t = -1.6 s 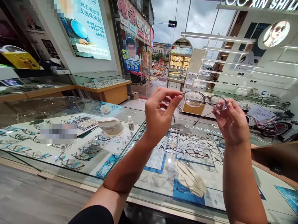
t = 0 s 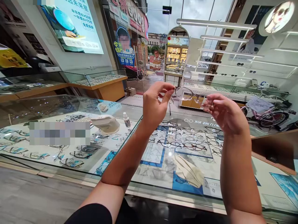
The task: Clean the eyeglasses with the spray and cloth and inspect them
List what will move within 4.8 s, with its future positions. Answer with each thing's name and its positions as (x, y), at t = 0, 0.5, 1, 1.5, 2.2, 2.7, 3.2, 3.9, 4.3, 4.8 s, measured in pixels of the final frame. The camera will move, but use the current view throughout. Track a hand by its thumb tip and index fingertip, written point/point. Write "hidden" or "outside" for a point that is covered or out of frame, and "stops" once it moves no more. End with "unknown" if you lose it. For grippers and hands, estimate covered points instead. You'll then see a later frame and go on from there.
round dark-framed eyeglasses: (191, 97) (188, 119) (187, 117) (194, 105) (192, 114) (195, 120) hidden hidden (172, 120) (180, 126)
left hand: (173, 92)/(176, 90) (180, 100)/(185, 100) (185, 98)/(183, 98) (192, 104)/(188, 108) (194, 111)/(190, 114) (191, 120)/(192, 121) (189, 121)/(188, 120) (169, 123)/(170, 122) (170, 119)/(170, 119) (181, 127)/(179, 128)
right hand: (212, 99)/(209, 97) (191, 118)/(192, 121) (190, 115)/(189, 117) (193, 105)/(195, 106) (194, 110)/(193, 113) (219, 102)/(216, 103) (214, 97)/(219, 106) (188, 118)/(201, 131) (192, 122)/(201, 134) (184, 127)/(184, 129)

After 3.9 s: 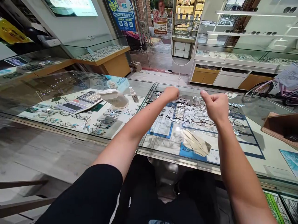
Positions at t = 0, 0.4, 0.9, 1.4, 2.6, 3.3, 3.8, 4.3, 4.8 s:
round dark-framed eyeglasses: hidden (180, 95) (189, 101) (190, 104) (188, 102) (190, 103) (178, 100) (178, 98) (189, 101)
left hand: (177, 99)/(177, 98) (178, 95)/(178, 94) (190, 102)/(188, 103) (192, 106)/(187, 107) (189, 104)/(185, 106) (190, 104)/(187, 106) (180, 95)/(176, 97) (180, 96)/(177, 97) (189, 103)/(188, 103)
right hand: (199, 92)/(214, 106) (203, 97)/(212, 110) (193, 102)/(193, 104) (190, 106)/(193, 108) (200, 99)/(199, 103) (191, 106)/(194, 109) (196, 104)/(198, 107) (187, 105)/(187, 112) (184, 106)/(183, 102)

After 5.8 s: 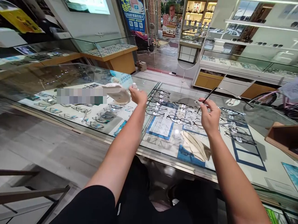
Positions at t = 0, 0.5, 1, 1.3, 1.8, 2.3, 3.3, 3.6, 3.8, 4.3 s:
round dark-framed eyeglasses: (207, 100) (205, 100) (195, 104) (193, 105) (190, 107) (200, 102) (206, 99) stops
small spray bottle: (152, 86) (160, 83) (179, 101) (178, 102) (182, 103) (184, 104) (156, 82) (144, 83) (142, 84) (138, 89)
right hand: (203, 104)/(199, 100) (203, 101)/(196, 101) (195, 104)/(187, 108) (193, 105)/(186, 110) (191, 107)/(184, 113) (200, 102)/(192, 106) (210, 98)/(201, 99) stops

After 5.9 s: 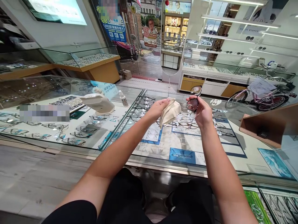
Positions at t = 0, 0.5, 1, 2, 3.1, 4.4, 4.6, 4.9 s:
round dark-framed eyeglasses: (194, 99) (180, 106) (178, 107) (175, 110) (173, 111) stops
beige cleaning cloth: (170, 111) (166, 109) (165, 108) (168, 108) stops
right hand: (197, 96)/(190, 98) (180, 104)/(174, 108) (179, 106)/(173, 109) (176, 108)/(170, 112) (173, 110)/(170, 116) stops

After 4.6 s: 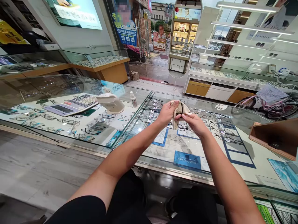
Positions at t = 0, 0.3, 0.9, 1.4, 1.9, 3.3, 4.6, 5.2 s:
round dark-framed eyeglasses: (182, 116) (183, 115) (182, 117) (194, 107) (190, 119) (188, 112) stops
beige cleaning cloth: (179, 113) (180, 113) (181, 114) (179, 110) (168, 128) (180, 126) (177, 125) (175, 119)
left hand: (181, 101)/(180, 107) (186, 107)/(182, 108) (182, 103)/(181, 110) (174, 97)/(179, 102) (181, 116)/(179, 122) (188, 120)/(185, 118) (190, 118)/(184, 122) (175, 108)/(178, 109)
right hand: (182, 115)/(176, 118) (183, 114)/(178, 118) (182, 115)/(176, 120) (197, 107)/(189, 110) (195, 125)/(191, 125) (187, 114)/(186, 116) (188, 114)/(188, 116) (190, 113)/(190, 114)

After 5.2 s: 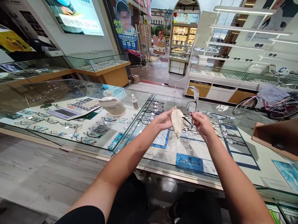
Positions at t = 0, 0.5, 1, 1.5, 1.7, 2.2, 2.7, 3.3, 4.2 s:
round dark-framed eyeglasses: (190, 114) (187, 117) (186, 118) (187, 118) (186, 118) (186, 118) (184, 121) (183, 127) (183, 127)
beige cleaning cloth: (176, 121) (175, 116) (177, 112) (179, 110) (178, 109) (179, 111) (182, 113) (179, 117) (179, 118)
left hand: (176, 110)/(179, 110) (177, 111)/(179, 109) (174, 108)/(174, 108) (179, 108)/(178, 106) (179, 109)/(179, 107) (180, 109)/(180, 108) (183, 113)/(185, 112) (185, 120)/(184, 121) (186, 122)/(184, 122)
right hand: (192, 114)/(191, 115) (189, 117)/(188, 119) (188, 118)/(188, 119) (188, 118)/(188, 120) (188, 118)/(188, 121) (187, 118)/(187, 121) (184, 120)/(185, 124) (182, 124)/(184, 128) (183, 124)/(184, 127)

